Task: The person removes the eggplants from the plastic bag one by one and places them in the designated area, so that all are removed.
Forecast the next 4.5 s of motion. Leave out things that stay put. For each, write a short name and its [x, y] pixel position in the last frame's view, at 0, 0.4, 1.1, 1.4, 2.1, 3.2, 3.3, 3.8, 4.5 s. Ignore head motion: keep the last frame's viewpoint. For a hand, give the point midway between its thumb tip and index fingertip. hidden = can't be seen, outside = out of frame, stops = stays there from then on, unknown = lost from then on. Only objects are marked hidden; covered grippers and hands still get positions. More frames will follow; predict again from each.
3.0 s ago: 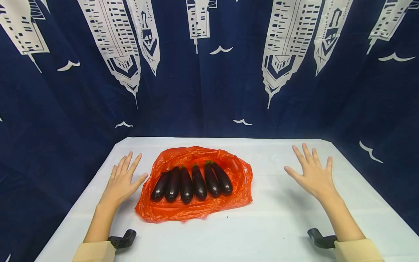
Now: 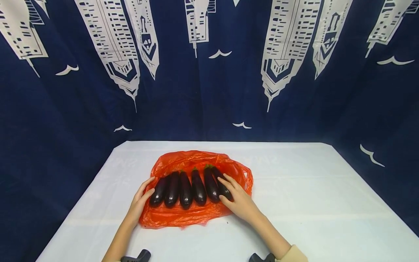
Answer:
dark purple eggplant: [222, 183] [222, 183] [223, 184] [225, 182] [231, 181] [259, 176] [261, 175] [261, 180] [260, 187]
right hand: [223, 187] [223, 191] [226, 192] [228, 192] [237, 194] [265, 188] [266, 186] [265, 190] [262, 197]

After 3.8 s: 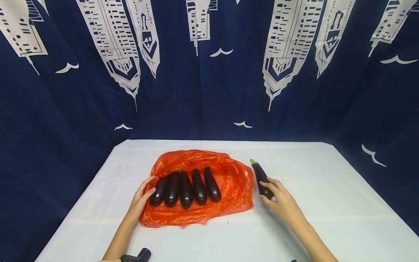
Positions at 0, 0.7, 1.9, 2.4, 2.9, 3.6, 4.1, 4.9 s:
dark purple eggplant: [262, 180] [262, 187] [258, 190] stops
right hand: [266, 189] [263, 197] [262, 191] [249, 184] [230, 180] [220, 183] [217, 183] [212, 189]

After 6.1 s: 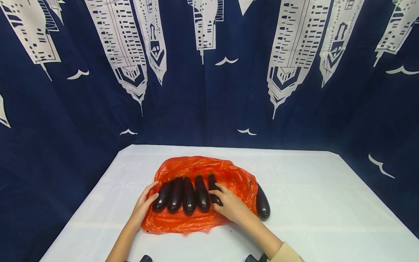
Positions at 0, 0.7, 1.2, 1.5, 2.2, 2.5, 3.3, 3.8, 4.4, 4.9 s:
dark purple eggplant: [215, 191] [222, 189] [233, 191] [239, 191] [262, 183] [271, 184] [274, 194] [274, 196] [274, 197] [276, 199]
right hand: [216, 198] [223, 196] [236, 199] [242, 201] [268, 193] [275, 191] [277, 202] [277, 205] [277, 203] [273, 198]

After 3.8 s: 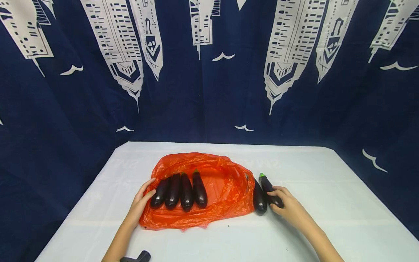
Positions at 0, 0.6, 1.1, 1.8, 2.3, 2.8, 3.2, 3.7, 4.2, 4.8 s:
right hand: [273, 200] [274, 198] [270, 194] [243, 189] [220, 186] [204, 185] [199, 191] [198, 197] [200, 198] [202, 198]

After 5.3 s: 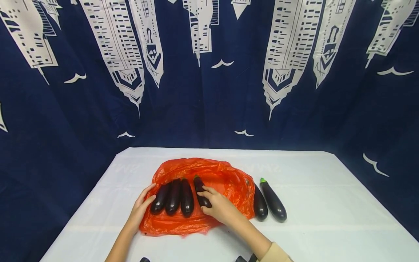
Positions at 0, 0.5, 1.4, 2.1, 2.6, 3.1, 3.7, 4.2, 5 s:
dark purple eggplant: [202, 193] [204, 190] [214, 190] [230, 196] [252, 189] [274, 179] [286, 186] [285, 194] [284, 196]
right hand: [204, 200] [206, 197] [217, 200] [236, 208] [259, 202] [281, 191] [291, 192] [290, 199] [289, 204]

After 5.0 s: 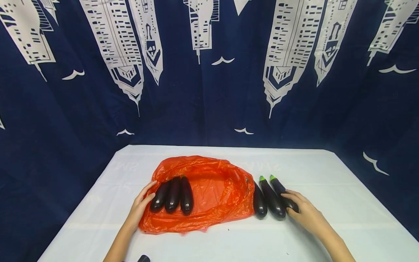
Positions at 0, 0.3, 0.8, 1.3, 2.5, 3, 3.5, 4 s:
right hand: [289, 202] [288, 198] [282, 191] [264, 186] [217, 185] [199, 186] [190, 189] [185, 195]

